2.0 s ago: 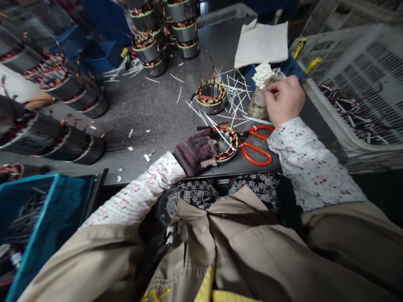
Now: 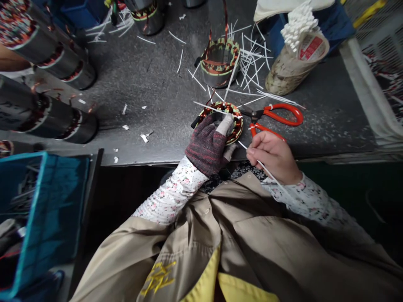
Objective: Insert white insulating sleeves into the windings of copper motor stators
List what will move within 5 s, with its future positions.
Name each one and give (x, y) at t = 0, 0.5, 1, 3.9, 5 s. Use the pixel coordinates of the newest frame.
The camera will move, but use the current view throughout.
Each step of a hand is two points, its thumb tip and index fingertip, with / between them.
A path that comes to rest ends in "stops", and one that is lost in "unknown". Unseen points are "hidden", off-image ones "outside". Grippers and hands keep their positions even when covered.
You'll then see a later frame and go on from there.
red-handled scissors: (269, 118) (269, 118) (269, 118) (272, 123) (271, 147)
thin white sleeve: (214, 109) (213, 108) (213, 109) (222, 115) hidden
thin white sleeve: (261, 164) (252, 157) (246, 154) (258, 120) hidden
left hand: (235, 145)/(236, 117) (232, 144)/(236, 117) (231, 143)/(233, 114) (239, 152)/(236, 127) (228, 157)/(219, 140)
right hand: (240, 149)/(253, 146) (231, 139)/(245, 136) (230, 144)/(242, 140) (271, 131)/(262, 121) (260, 154)/(252, 141)

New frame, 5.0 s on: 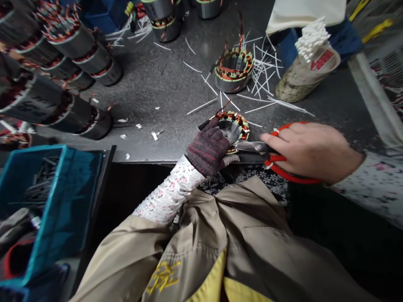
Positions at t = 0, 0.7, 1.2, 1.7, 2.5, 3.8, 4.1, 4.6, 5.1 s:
copper-wound motor stator: (230, 132) (176, 82) stops
copper-wound motor stator: (234, 70) (237, 66) (234, 99) (232, 128) (229, 127) (230, 128) (227, 127) (228, 128) (233, 128)
red-handled scissors: (280, 152) (283, 129) (282, 128) (282, 128) (302, 126) stops
left hand: (239, 159)/(230, 142) (251, 79)/(247, 54) unknown
right hand: (271, 157)/(263, 144) (276, 140)/(271, 130) unknown

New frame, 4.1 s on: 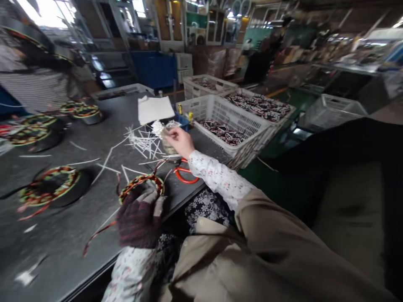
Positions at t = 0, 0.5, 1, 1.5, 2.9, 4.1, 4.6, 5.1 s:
copper-wound motor stator: (142, 195) (143, 195) (146, 195) (149, 196) (143, 196) (150, 194) (152, 193) (153, 195)
thin white sleeve: hidden hidden (184, 172) (187, 199) (162, 196) (160, 179) (156, 176) (155, 179)
left hand: (162, 198)/(160, 192) (163, 197)/(159, 193) (166, 200)/(153, 184) (168, 199)/(152, 182) (160, 199)/(163, 192) (149, 212)/(152, 194) (144, 214)/(152, 208) (158, 213)/(152, 212)
right hand: (165, 137)/(167, 138) (166, 132)/(165, 134) (190, 169)/(187, 171) (193, 201)/(187, 203) (162, 199)/(173, 203) (161, 207)/(161, 204) (161, 207)/(160, 208) (164, 137)/(168, 136)

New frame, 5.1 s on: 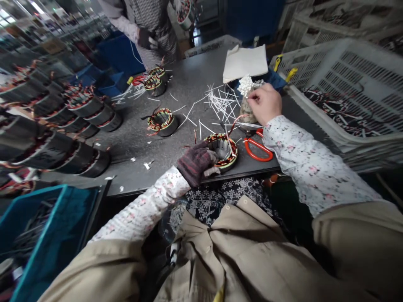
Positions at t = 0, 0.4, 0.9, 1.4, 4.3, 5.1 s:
copper-wound motor stator: (221, 152) (214, 150) stops
thin white sleeve: hidden (245, 139) (250, 153) (230, 161) hidden (238, 121)
left hand: (221, 169)/(216, 166) (228, 166)/(222, 160) (228, 164)/(221, 142) (227, 160)/(219, 137) (214, 167)/(212, 163) (230, 165)/(224, 160)
right hand: (245, 97)/(251, 97) (249, 155)/(245, 156) (259, 180)/(255, 182) (238, 165)/(237, 169) (284, 106)/(274, 116) (256, 140)/(253, 143)

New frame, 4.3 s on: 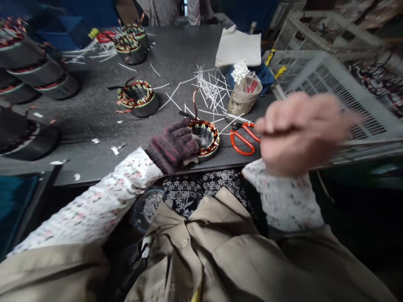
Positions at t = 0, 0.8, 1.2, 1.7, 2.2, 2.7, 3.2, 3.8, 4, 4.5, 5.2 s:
thin white sleeve: hidden (228, 110) (230, 108) (230, 107) (231, 107) (228, 107) (231, 107) (232, 110) (231, 109) (230, 113) (235, 107)
thin white sleeve: hidden (237, 113) (226, 169) (219, 162) (222, 175) (216, 156) (215, 154) (216, 156) (217, 157) (214, 158) (209, 149)
left hand: (197, 158)/(195, 153) (214, 157)/(209, 152) (210, 157)/(209, 137) (211, 155)/(208, 129) (209, 156)/(207, 127) (210, 150)/(210, 135) (212, 153)/(216, 148) (212, 153)/(217, 147) (211, 154)/(217, 148) (212, 155)/(216, 150) (214, 160)/(206, 160)
right hand: (280, 98)/(266, 109) (245, 133)/(241, 136) (242, 175)/(231, 183) (226, 157)/(219, 166) (214, 159)/(216, 169) (215, 150)/(218, 152) (216, 153)/(221, 162) (218, 154)/(218, 161) (218, 158)/(219, 167) (217, 157)/(223, 170) (219, 118)/(216, 134)

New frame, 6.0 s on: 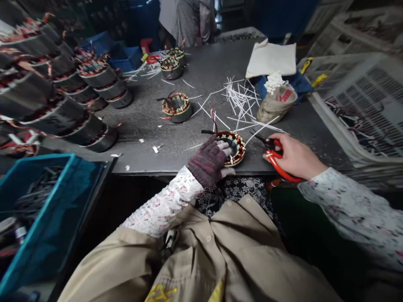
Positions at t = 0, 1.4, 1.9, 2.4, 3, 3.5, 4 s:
copper-wound motor stator: (228, 148) (222, 150) (218, 150) (168, 81) (165, 91) (154, 87) (154, 87)
red-handled scissors: (277, 155) (270, 145) (274, 144) (273, 144) (273, 143) stops
left hand: (234, 171)/(235, 149) (225, 179)/(229, 134) (233, 172)/(226, 164) (184, 99)/(176, 91) (165, 102)/(164, 90) (202, 86)/(193, 80) (251, 102)/(257, 96)
right hand: (265, 152)/(266, 137) (269, 149)/(267, 134) (266, 149)/(263, 146) stops

